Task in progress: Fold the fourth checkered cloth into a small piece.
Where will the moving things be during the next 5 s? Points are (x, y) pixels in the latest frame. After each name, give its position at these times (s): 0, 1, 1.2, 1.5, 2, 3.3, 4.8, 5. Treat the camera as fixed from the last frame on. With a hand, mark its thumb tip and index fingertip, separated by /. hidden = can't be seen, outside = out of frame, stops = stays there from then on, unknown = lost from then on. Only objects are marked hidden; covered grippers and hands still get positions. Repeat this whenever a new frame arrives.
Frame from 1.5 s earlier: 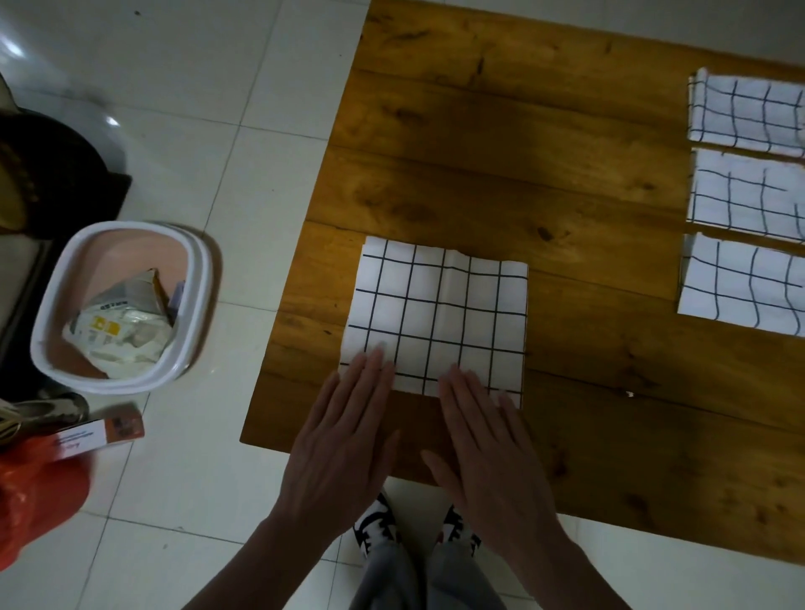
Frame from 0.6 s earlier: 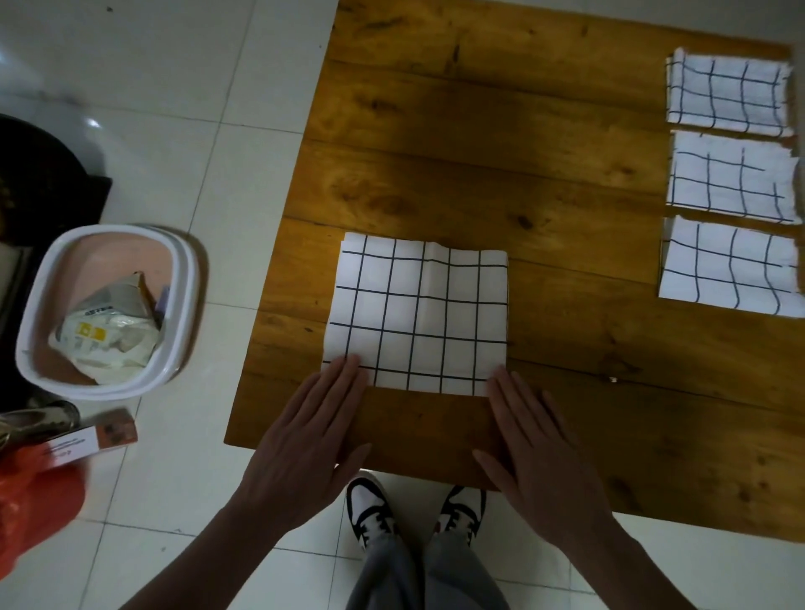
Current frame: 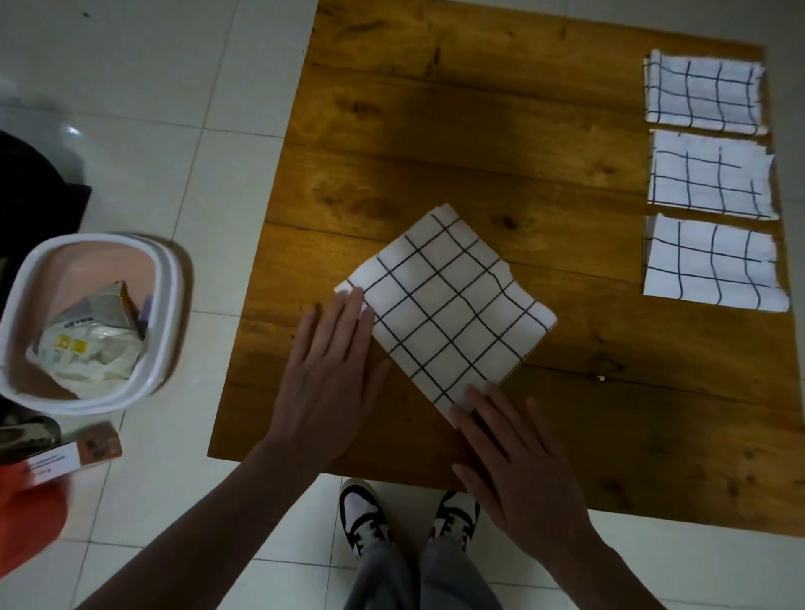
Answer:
white checkered cloth: (447, 312) (460, 298) (460, 298) (460, 298) (460, 298) (473, 365) stops
left hand: (384, 355)/(365, 309) (426, 441)/(422, 381) (427, 440)/(418, 381) (416, 435)/(412, 380) (410, 421)/(411, 377) (385, 419)/(399, 384) (405, 371)/(402, 375) (408, 370)/(405, 374)
right hand: (456, 455)/(460, 402) (423, 434)/(435, 375) (422, 444)/(436, 377) (463, 437)/(478, 374) (509, 424)/(516, 374) (519, 454)/(509, 430) (542, 373)/(543, 370) (544, 371)/(544, 370)

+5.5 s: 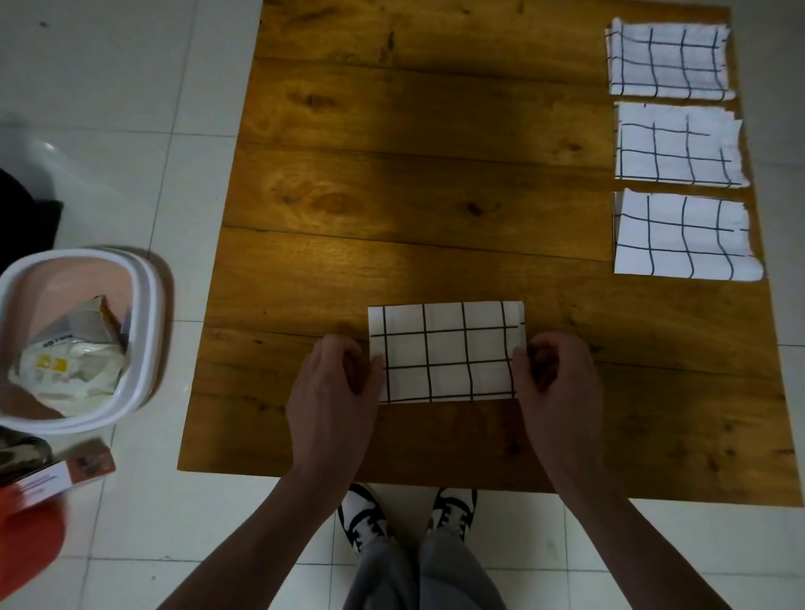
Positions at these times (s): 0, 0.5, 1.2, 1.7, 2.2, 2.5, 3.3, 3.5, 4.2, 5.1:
white checkered cloth: (448, 352) (448, 352) (449, 354) (449, 355) (446, 354) (446, 357) (445, 357) (444, 365) (438, 365) hidden
left hand: (376, 359)/(362, 362) (449, 453)/(428, 393) (397, 453)/(388, 395) (390, 451)/(378, 394) (426, 374)/(412, 319) (429, 366)/(412, 317) (416, 370)/(404, 303) (414, 379)/(391, 313) (405, 383)/(407, 379) unknown
right hand: (520, 352)/(529, 349) (414, 465)/(430, 391) (478, 449)/(488, 388) (494, 442)/(510, 385) (447, 379)/(449, 324) (443, 367)/(453, 315) (462, 347)/(468, 317) (465, 350)/(470, 323) (462, 371)/(468, 349) unknown

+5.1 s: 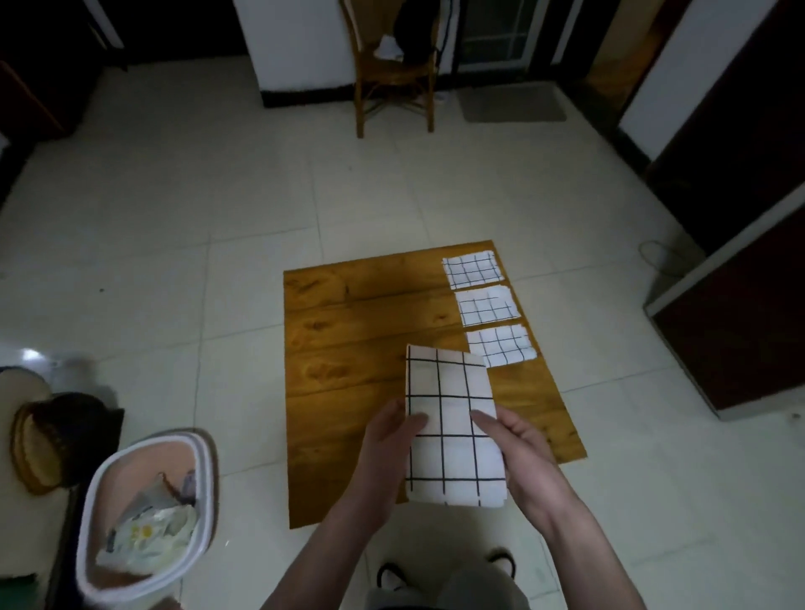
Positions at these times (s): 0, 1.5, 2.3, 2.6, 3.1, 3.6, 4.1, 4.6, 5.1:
white checkered cloth: (453, 425) outside outside (803, 182) (750, 137) (705, 169) (673, 236) (629, 309) (566, 370)
left hand: (424, 418)/(435, 407) outside outside (781, 167)/(782, 171) (742, 138)/(744, 139) (709, 183)/(707, 181) (686, 260)/(681, 260) (647, 345)/(645, 338) (583, 399)/(577, 395)
right hand: (473, 415)/(462, 407) outside outside outside (756, 116)/(755, 116) (698, 148)/(695, 148) (657, 215)/(658, 214) (610, 286)/(609, 289) (554, 351)/(552, 349)

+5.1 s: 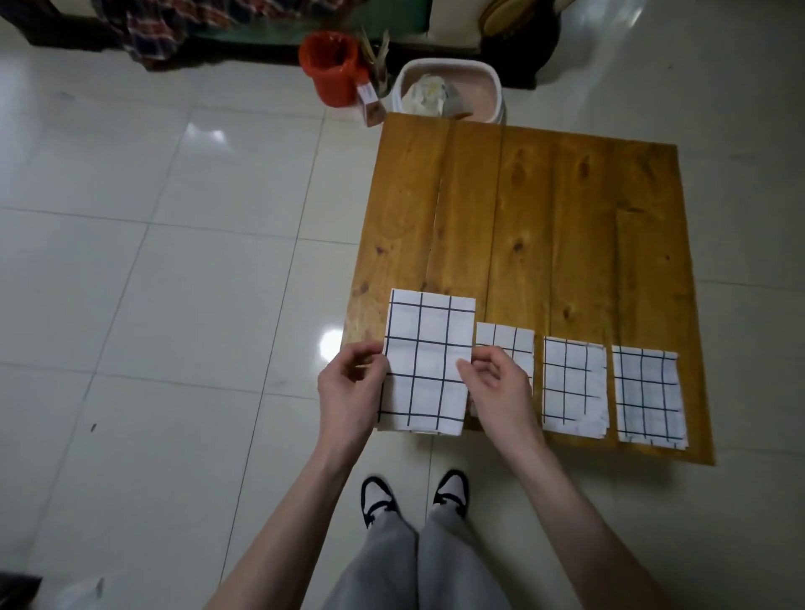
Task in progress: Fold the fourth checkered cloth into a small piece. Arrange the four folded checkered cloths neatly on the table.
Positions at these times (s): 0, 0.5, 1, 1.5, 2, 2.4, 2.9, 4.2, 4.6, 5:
left hand: (379, 360)/(386, 349) (378, 355)/(382, 346) (377, 352)/(383, 344) (374, 353)/(376, 341) (378, 369)/(377, 339) (498, 400)/(465, 319) outside outside (710, 402)/(681, 369) (640, 410)/(635, 375)
right hand: (461, 360)/(465, 356) (438, 360)/(442, 352) (433, 359)/(440, 350) (430, 363)/(448, 346) (466, 389)/(487, 354) (622, 422)/(654, 341) outside outside (741, 402)/(742, 364) (656, 407)/(658, 369)

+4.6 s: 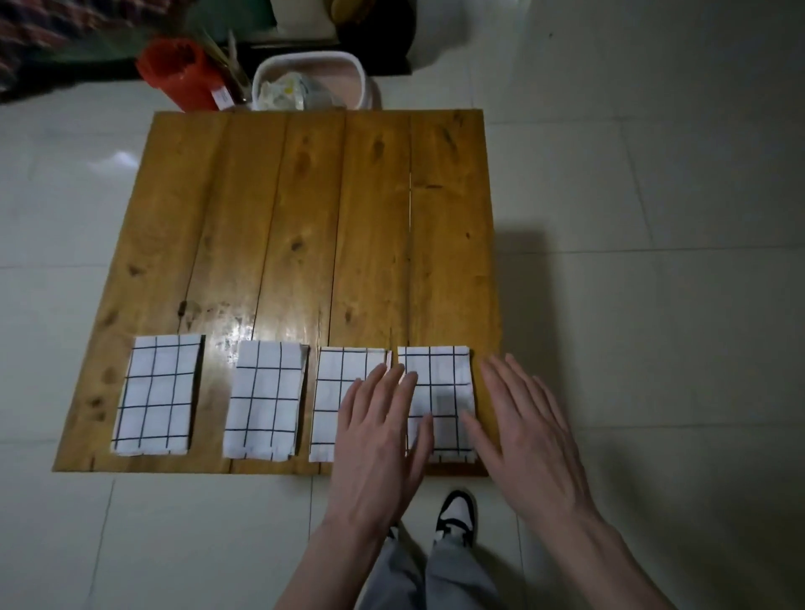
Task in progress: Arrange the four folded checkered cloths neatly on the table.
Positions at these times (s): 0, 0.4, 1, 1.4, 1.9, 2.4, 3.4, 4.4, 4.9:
white checkered cloth: (436, 402) (436, 403) (455, 411) (456, 405) stops
white checkered cloth: (346, 401) (346, 401) (346, 401) (346, 401) (346, 401) (350, 402) (371, 399) stops
left hand: (428, 414)/(412, 374) (428, 420)/(420, 379) (455, 433)/(445, 390) (455, 426)/(445, 384) (437, 424)/(429, 378) (348, 434)/(341, 384) (364, 426)/(359, 385) (368, 431)/(359, 390) (316, 413)/(305, 371)
right hand: (466, 409)/(482, 357) (441, 415)/(446, 369) (463, 425)/(471, 378) (462, 418)/(472, 370) (457, 415)/(466, 367) (362, 431)/(372, 386) (375, 421)/(385, 378) (374, 427)/(382, 380) (343, 419)/(348, 375)

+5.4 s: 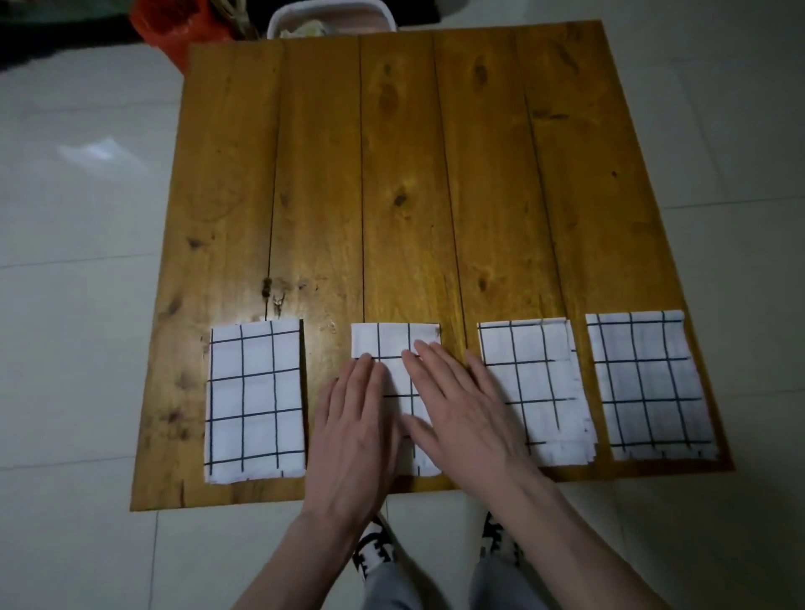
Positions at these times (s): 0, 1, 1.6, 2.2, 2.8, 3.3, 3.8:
white checkered cloth: (255, 400) (255, 400) (255, 400) (258, 399) (295, 419) (305, 405) (309, 405)
white checkered cloth: (396, 399) (421, 400) stops
left hand: (391, 412)/(374, 366) (417, 419)/(400, 369) (417, 425)/(400, 374) (244, 413)/(232, 372) (274, 439)/(270, 390) (287, 425)/(280, 378) (292, 424)/(282, 380)
right hand: (408, 410)/(414, 353) (436, 412)/(437, 354) (436, 414)/(436, 355) (296, 432)/(290, 375) (298, 443)/(308, 389) (314, 431)/(317, 376) (319, 431)/(321, 376)

